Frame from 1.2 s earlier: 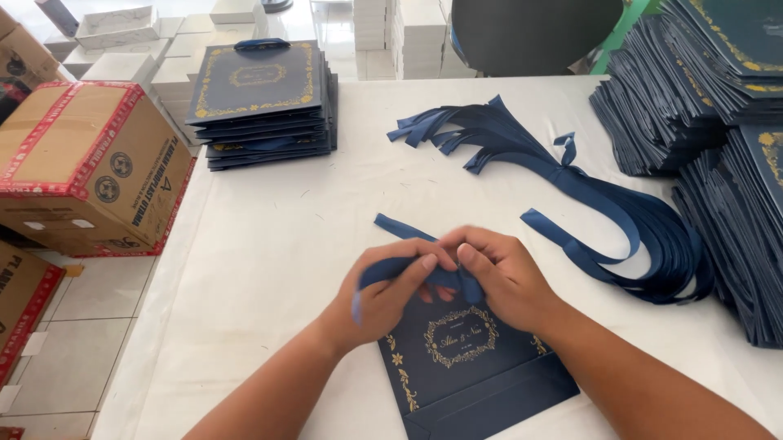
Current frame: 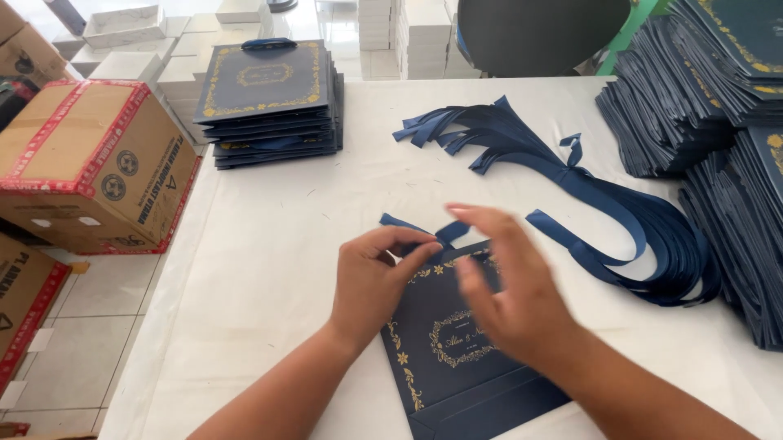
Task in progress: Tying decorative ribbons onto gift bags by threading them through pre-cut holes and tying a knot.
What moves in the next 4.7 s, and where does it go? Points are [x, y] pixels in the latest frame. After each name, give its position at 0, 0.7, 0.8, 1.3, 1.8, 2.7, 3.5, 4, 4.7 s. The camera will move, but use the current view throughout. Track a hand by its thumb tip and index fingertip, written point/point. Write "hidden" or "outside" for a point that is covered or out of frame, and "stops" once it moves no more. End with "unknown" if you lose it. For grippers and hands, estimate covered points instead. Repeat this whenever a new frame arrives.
single navy satin ribbon: [448, 233] [449, 252] [448, 256] [451, 248] [453, 254] [451, 260] [443, 262] [447, 263] [456, 256]
left hand: [444, 243]/[436, 235] [428, 249]/[430, 238] [427, 249]/[430, 238] [403, 233]/[417, 215] [435, 247]/[433, 238] [438, 246]/[434, 239] [418, 259]/[428, 254] [415, 263]/[424, 258] [423, 260]/[427, 233]
right hand: [462, 258]/[450, 216] [447, 252]/[445, 239] [430, 272]/[437, 241] [450, 246]/[450, 244] [447, 248]/[444, 249] [444, 251]/[439, 254] [440, 264]/[436, 262] [437, 273]/[432, 264] [447, 253]/[446, 254]

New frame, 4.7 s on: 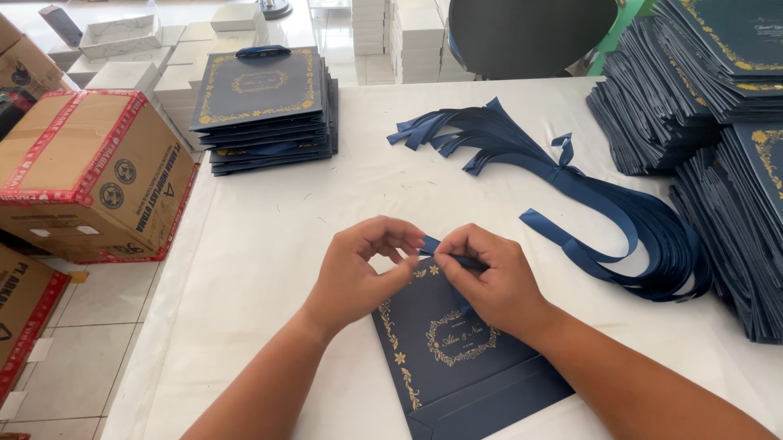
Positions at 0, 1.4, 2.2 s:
single navy satin ribbon: [450, 258] [449, 261] [437, 237]
left hand: [418, 262]/[421, 236] [425, 259]/[426, 254] [402, 277]/[409, 273]
right hand: [442, 256]/[441, 256] [432, 256]/[433, 257] [422, 280]/[425, 282]

